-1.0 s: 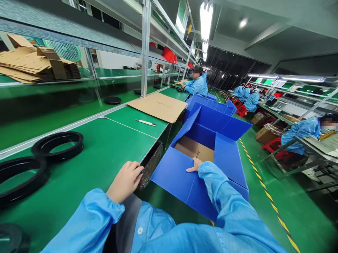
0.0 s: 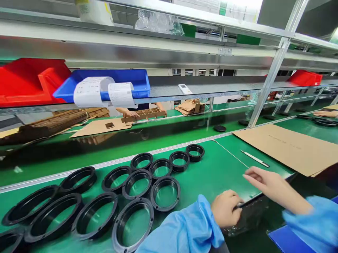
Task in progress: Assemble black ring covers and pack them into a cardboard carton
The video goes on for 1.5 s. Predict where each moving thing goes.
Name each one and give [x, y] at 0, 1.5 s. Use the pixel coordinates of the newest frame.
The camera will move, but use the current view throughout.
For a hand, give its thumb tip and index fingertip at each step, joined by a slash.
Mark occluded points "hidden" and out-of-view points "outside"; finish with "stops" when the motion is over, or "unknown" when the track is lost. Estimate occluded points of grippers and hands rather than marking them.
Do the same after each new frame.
left hand: [243, 213]/[246, 205] [216, 163]/[216, 157]

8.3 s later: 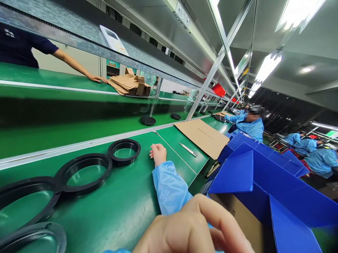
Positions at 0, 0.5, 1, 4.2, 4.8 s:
flat brown cardboard sheet: [243, 214] [243, 214] [243, 214] hidden [301, 212]

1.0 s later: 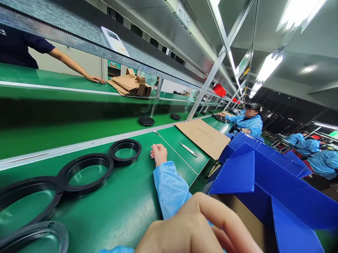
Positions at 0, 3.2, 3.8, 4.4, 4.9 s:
flat brown cardboard sheet: [246, 214] hidden [304, 214] outside [239, 106]

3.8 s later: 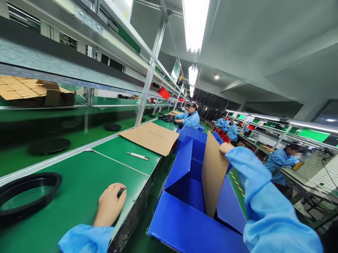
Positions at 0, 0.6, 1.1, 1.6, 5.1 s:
flat brown cardboard sheet: [213, 172] [232, 49] [167, 112] [152, 139] [148, 142]
left hand: [126, 191]/[126, 190] [119, 199]/[124, 197] [119, 200]/[124, 199] [122, 197]/[126, 198] unknown
right hand: [223, 138]/[226, 140] [237, 66]/[242, 78] [181, 129]/[177, 122] [159, 148]/[155, 146] [54, 167]/[55, 170]

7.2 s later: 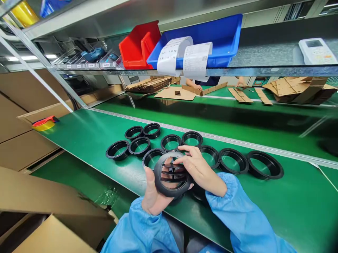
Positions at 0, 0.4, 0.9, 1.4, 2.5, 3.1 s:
round black vent cover: [173, 174] [175, 173] [179, 176] [179, 178] [181, 176] [159, 197]
black plastic ring: [173, 176] [173, 176] [173, 176] [173, 176] [173, 176] [167, 197]
left hand: [147, 166]/[173, 158] [150, 163]/[174, 158] [156, 168]/[177, 162] [157, 167]/[177, 163] [149, 180]/[149, 177] [142, 198]/[145, 195]
right hand: [183, 161]/[174, 165] [193, 154]/[182, 160] [195, 155]/[183, 163] [194, 155]/[183, 165] [173, 198]/[176, 159] [157, 217]/[158, 179]

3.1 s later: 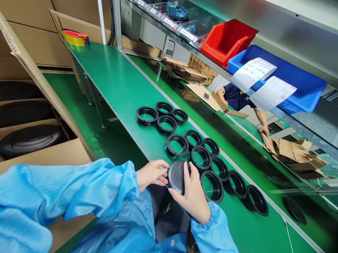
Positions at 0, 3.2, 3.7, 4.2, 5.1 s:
round black vent cover: [295, 209] [295, 209] [283, 190] [263, 178] [200, 184]
right hand: [172, 191]/[186, 163] [300, 201]/[296, 198] [290, 195]/[289, 196] [273, 190]/[263, 181] [218, 193]/[202, 177]

